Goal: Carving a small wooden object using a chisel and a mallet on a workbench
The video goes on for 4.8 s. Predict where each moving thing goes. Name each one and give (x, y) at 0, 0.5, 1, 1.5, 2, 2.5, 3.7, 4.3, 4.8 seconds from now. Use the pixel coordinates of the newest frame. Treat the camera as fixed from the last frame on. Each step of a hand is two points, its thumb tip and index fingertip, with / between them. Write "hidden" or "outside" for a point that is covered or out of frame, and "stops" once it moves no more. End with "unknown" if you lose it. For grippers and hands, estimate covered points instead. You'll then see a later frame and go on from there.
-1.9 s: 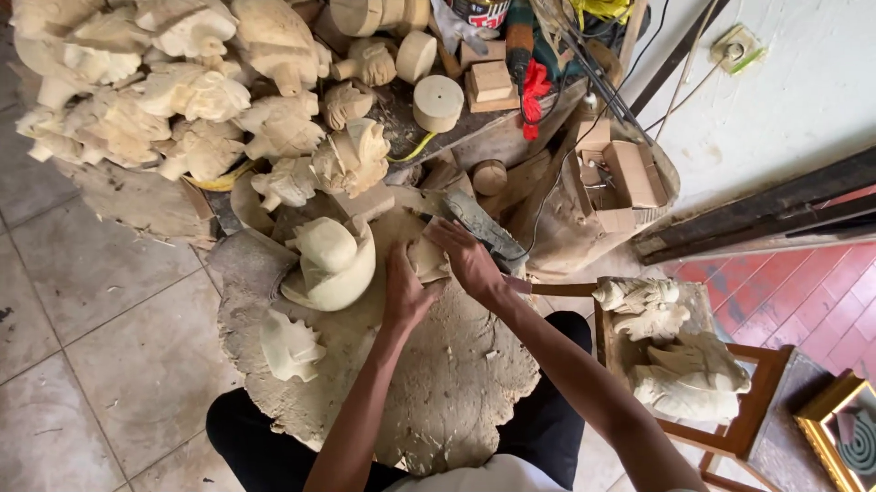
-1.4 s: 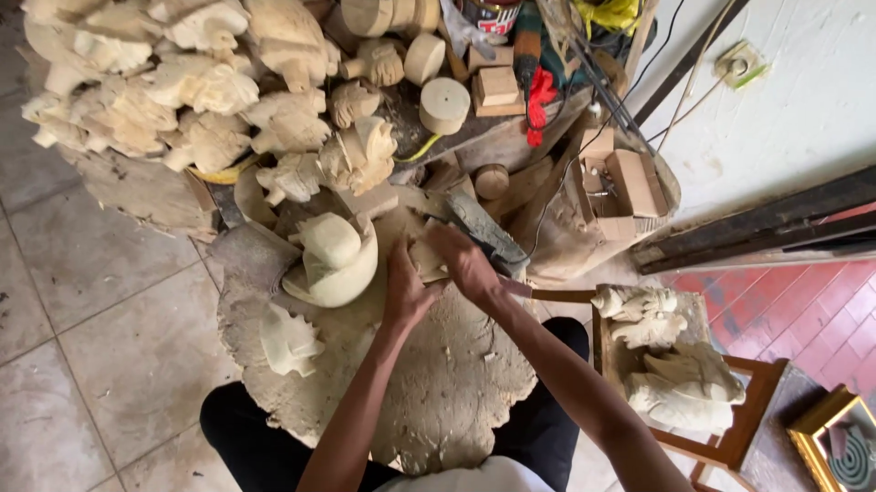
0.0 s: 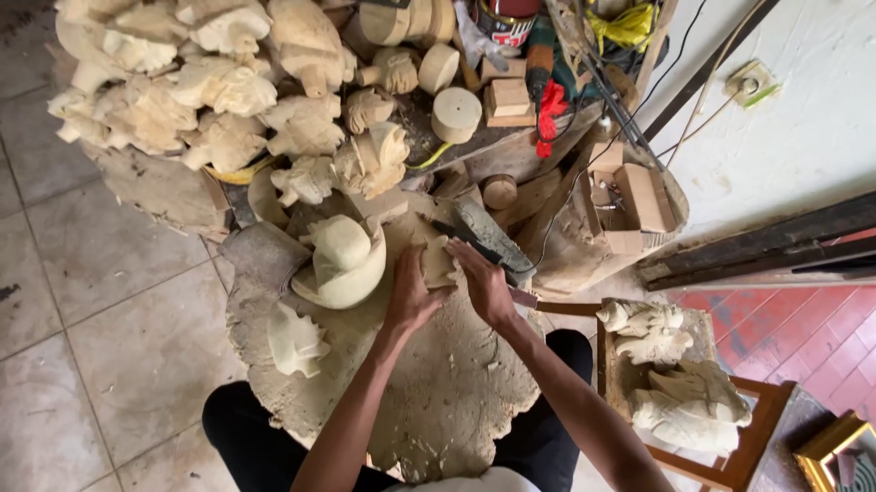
small wooden carving: (437, 265) (433, 261) (423, 254) (423, 253) (431, 254) (430, 259) (433, 269) stops
left hand: (456, 289)/(429, 246) (444, 297)/(423, 229) (439, 289)/(417, 226) (452, 283)/(426, 234) (446, 268)/(424, 235) (446, 278)/(421, 238) (452, 289)/(429, 253) (449, 293)/(425, 252) (450, 298)/(431, 248)
right hand: (463, 261)/(448, 245) (462, 263)/(448, 250) (438, 272)/(420, 265) (439, 265)/(421, 256) (454, 251)/(441, 241) (448, 263)/(433, 257) (456, 259)/(436, 256) (437, 276)/(426, 278) (440, 276)/(431, 274)

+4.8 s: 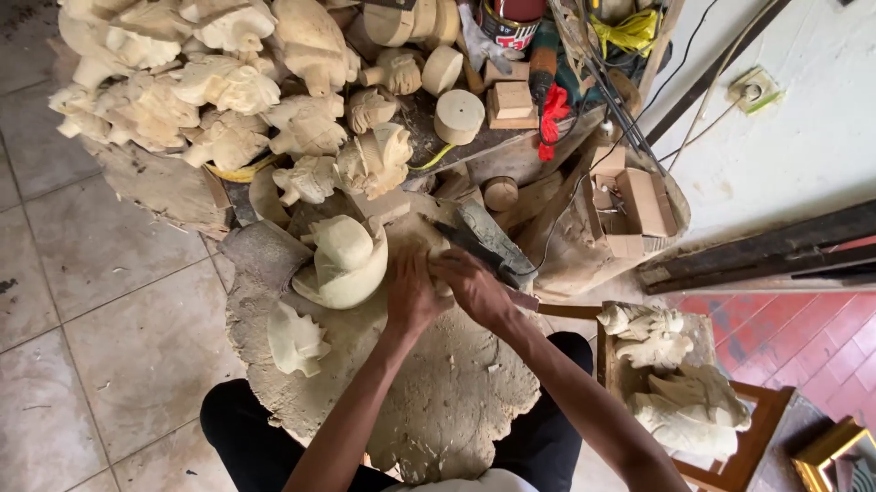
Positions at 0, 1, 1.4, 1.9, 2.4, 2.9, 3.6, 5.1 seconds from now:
right hand: (441, 276)/(431, 274) (448, 266)/(438, 264) (445, 275)/(434, 266) (449, 285)/(436, 274) (446, 265)/(434, 258) (439, 271)/(427, 265) (450, 262)/(442, 252) (444, 270)/(434, 261)

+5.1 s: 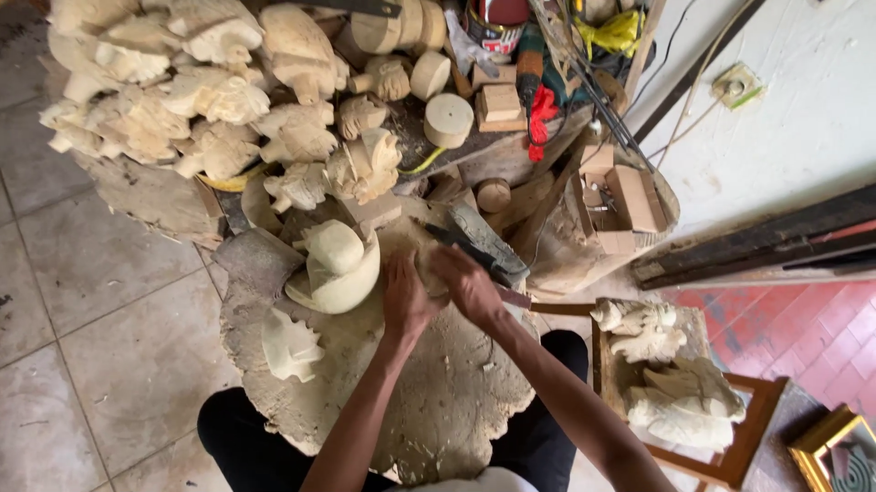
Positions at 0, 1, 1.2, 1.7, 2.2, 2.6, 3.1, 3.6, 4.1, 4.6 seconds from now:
small wooden carving: (428, 269) (423, 259) (424, 259) (423, 247) (423, 236) (430, 238) (425, 233) stops
left hand: (451, 297)/(417, 250) (437, 282)/(410, 243) (437, 278)/(408, 240) (436, 266)/(409, 233) (430, 259)/(408, 224) (440, 254)/(423, 222) (437, 248)/(416, 214) stops
right hand: (438, 272)/(428, 263) (465, 258)/(463, 234) (470, 250)/(471, 229) (484, 269)/(470, 229) (476, 247)/(477, 222) (472, 243)/(479, 213) (472, 240)/(467, 214) (465, 247)/(460, 227) stops

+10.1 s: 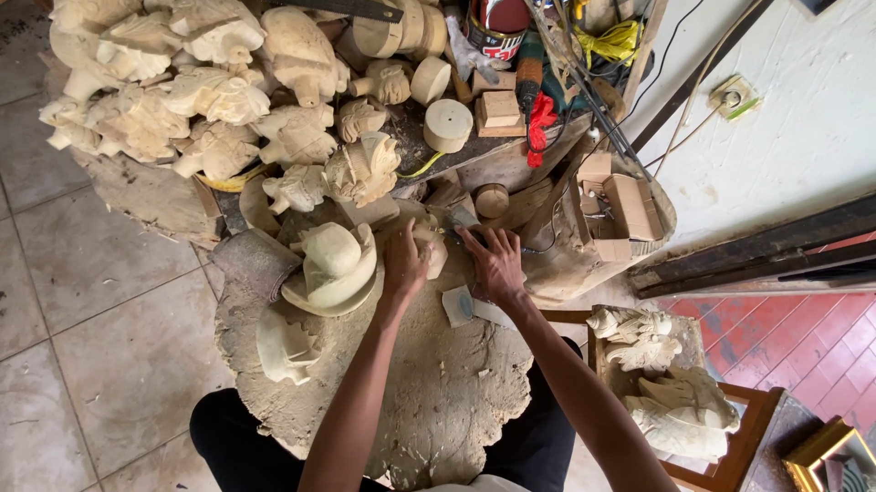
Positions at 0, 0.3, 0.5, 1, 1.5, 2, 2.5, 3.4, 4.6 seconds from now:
left hand: (430, 248)/(412, 218) (457, 258)/(419, 223) (449, 263)/(418, 221) (445, 258)/(409, 220) (443, 261)/(414, 219) (440, 265)/(429, 220) (437, 269)/(420, 219) (439, 263)/(411, 219) (440, 260)/(410, 216)

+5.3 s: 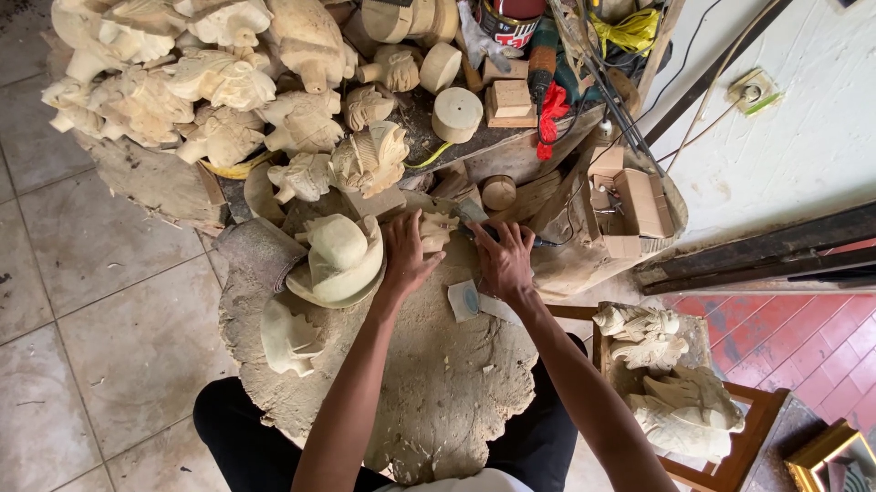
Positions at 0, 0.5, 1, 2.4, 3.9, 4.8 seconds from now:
right hand: (479, 240)/(471, 223) (471, 244)/(461, 227) (468, 246)/(458, 231) (463, 241)/(454, 230) (477, 245)/(468, 234) (474, 242)/(466, 228)

